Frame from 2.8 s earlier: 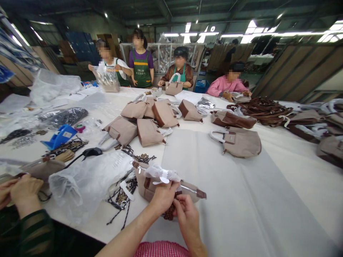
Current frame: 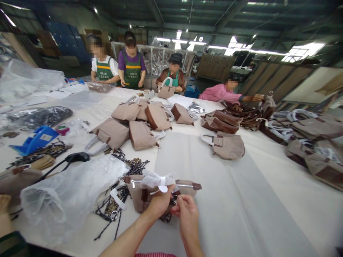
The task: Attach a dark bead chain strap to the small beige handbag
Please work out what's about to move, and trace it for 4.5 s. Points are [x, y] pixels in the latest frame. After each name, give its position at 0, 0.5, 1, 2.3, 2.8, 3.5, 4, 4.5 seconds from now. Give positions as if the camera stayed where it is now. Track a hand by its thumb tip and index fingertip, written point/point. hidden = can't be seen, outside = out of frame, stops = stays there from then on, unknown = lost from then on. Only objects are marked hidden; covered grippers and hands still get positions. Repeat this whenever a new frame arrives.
right hand: [179, 195]/[179, 200] [174, 197]/[176, 196] [176, 198]/[179, 196] [178, 192]/[180, 194] [180, 191]/[181, 193] [175, 192]/[178, 199] [180, 195]/[178, 203] [179, 195]/[183, 204]

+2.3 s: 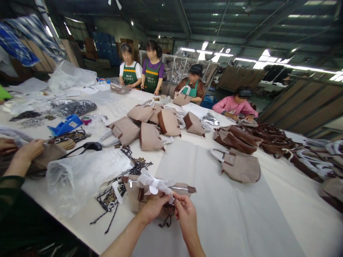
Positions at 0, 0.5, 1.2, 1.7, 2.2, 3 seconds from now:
small beige handbag: [151, 194] [151, 197] [150, 194] [150, 199] [153, 199] [156, 200]
dark bead chain strap: [168, 213] [169, 212] [167, 210] [166, 212] [167, 216] [164, 225]
left hand: [171, 194]/[173, 199] [170, 189]/[173, 198] [168, 188]/[169, 193] [166, 192]/[168, 199] [169, 195]/[169, 202] [175, 202]/[175, 207]
right hand: [174, 198]/[175, 201] [176, 198]/[176, 200] [170, 197]/[172, 205] [175, 202]/[172, 210] [174, 202]/[176, 212] [171, 220]/[171, 227]

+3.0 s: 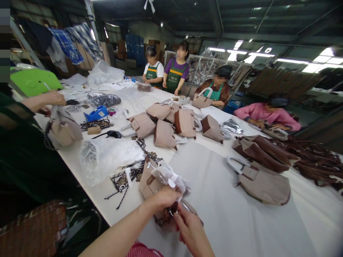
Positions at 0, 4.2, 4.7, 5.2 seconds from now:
small beige handbag: [163, 190] [184, 180] stops
dark bead chain strap: [168, 214] [180, 201] stops
white strip of plastic tag fasteners: [129, 177] hidden hidden [133, 161]
left hand: [181, 196]/[181, 201] [140, 169]/[143, 171] [135, 170]/[138, 166] [136, 165]/[136, 167]

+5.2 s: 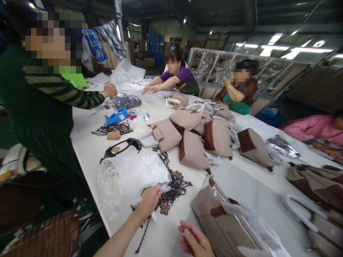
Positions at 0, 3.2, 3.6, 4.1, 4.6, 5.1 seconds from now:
dark bead chain strap: [220, 256] [220, 256] [227, 246] [224, 248] [224, 250] [223, 252]
white strip of plastic tag fasteners: [161, 191] [166, 214] stops
left hand: [162, 192]/[161, 196] outside outside outside outside outside

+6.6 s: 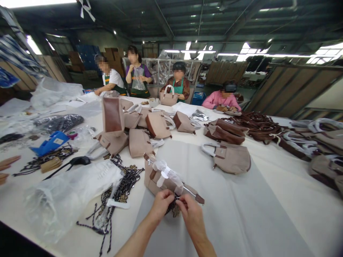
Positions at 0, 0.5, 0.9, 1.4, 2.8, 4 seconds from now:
small beige handbag: [169, 183] [168, 184] [168, 184] [168, 185] [168, 189] [166, 190]
dark bead chain strap: [174, 206] [172, 208] [175, 205] [175, 213] [176, 216] [172, 208]
left hand: [177, 196]/[174, 200] [173, 197]/[173, 201] [172, 198]/[173, 204] [175, 201]/[175, 206] [182, 216]/[178, 210] [171, 214]/[168, 211]
right hand: [178, 200]/[179, 205] [179, 203]/[179, 207] [180, 205]/[176, 202] [177, 205]/[174, 208] [177, 211]/[174, 210] [182, 206]/[182, 201]

